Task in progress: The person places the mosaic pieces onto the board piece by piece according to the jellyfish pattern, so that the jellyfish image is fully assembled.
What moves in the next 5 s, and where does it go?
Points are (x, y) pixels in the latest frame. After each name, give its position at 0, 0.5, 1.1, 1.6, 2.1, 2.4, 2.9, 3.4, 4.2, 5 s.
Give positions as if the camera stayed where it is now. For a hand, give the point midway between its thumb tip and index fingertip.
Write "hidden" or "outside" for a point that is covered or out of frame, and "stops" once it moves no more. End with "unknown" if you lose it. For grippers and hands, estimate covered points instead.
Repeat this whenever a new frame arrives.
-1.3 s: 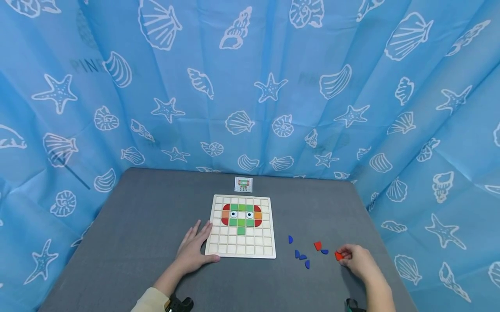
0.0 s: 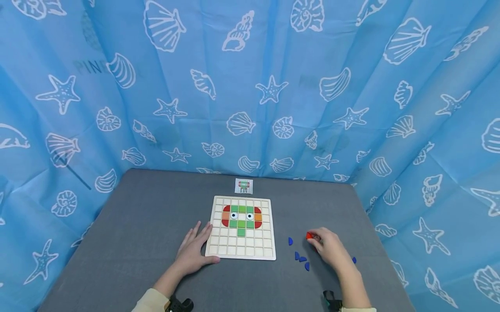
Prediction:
red quarter-circle mosaic piece: (310, 236) (293, 234) (278, 232) (263, 232) (251, 232) stops
right hand: (313, 237) (296, 235) (280, 233) (266, 234) (253, 235) (253, 235) (252, 234) (258, 233) (280, 234) (306, 238)

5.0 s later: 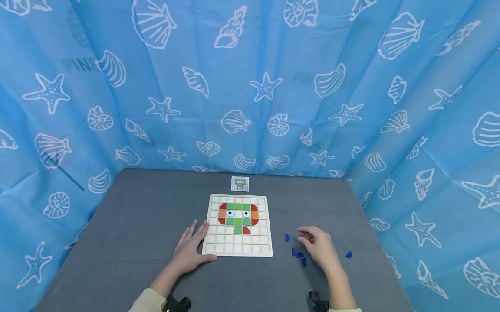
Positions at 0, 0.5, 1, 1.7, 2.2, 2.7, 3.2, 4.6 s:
red quarter-circle mosaic piece: (314, 243) (314, 243) (314, 243) (311, 241) (311, 241) (307, 238) (291, 227) (249, 225)
right hand: (303, 235) (325, 245) (324, 250) (315, 242) (316, 244) (313, 240) (295, 229) (252, 226)

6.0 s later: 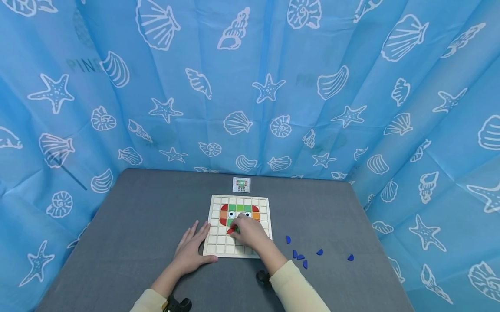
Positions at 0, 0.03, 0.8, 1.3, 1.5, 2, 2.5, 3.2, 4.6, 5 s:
blue semicircle mosaic piece: (288, 239) (288, 239) (288, 239) (288, 239) hidden hidden hidden (288, 239) (250, 236) (249, 239)
right hand: (235, 233) (235, 233) (234, 232) (250, 231) (259, 231) (283, 230) (293, 235) (291, 241) (252, 240) (251, 242)

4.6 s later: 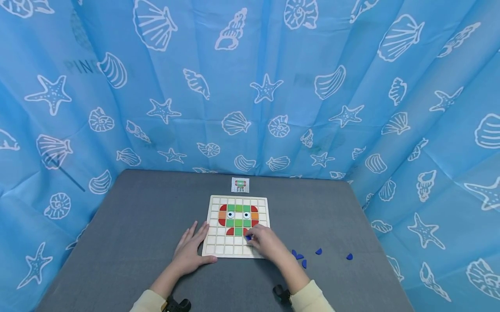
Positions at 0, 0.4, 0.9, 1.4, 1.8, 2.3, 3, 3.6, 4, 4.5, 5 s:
blue semicircle mosaic piece: (294, 252) (294, 252) hidden hidden hidden (294, 250) (288, 244) (273, 240) (259, 243) (250, 247) (249, 249)
right hand: (251, 240) (250, 242) (254, 238) (273, 239) (290, 250) (296, 253) (290, 246) (274, 242) (261, 245) (252, 250) (250, 251)

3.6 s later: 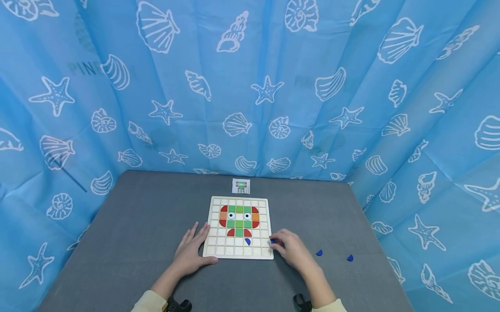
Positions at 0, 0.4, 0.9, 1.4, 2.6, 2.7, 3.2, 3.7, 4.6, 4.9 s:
blue semicircle mosaic piece: (273, 241) (260, 244) (251, 248) stops
blue semicircle mosaic piece: (301, 258) (301, 258) (301, 258) (301, 258) hidden hidden (300, 257) (295, 252) (293, 254) (290, 252)
right hand: (275, 243) (261, 246) (253, 250) (251, 252) (280, 248) (284, 250) (299, 261) (298, 254) (296, 256) (292, 253)

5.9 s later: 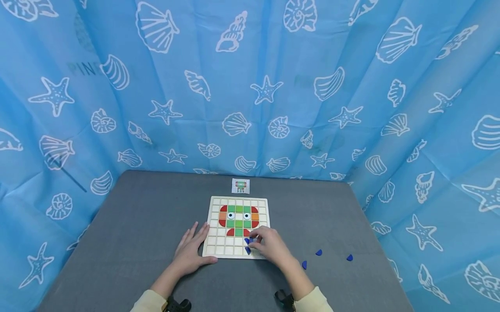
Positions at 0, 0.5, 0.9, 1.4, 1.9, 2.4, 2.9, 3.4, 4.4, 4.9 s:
blue semicircle mosaic piece: (252, 241) (243, 240) (239, 240) stops
blue semicircle mosaic piece: (304, 264) (304, 264) (304, 264) (304, 264) hidden hidden hidden (304, 263) (303, 258) (300, 254)
right hand: (253, 242) (243, 241) (240, 242) (242, 241) (266, 239) (292, 256) (303, 269) (308, 265) (304, 261) (301, 257)

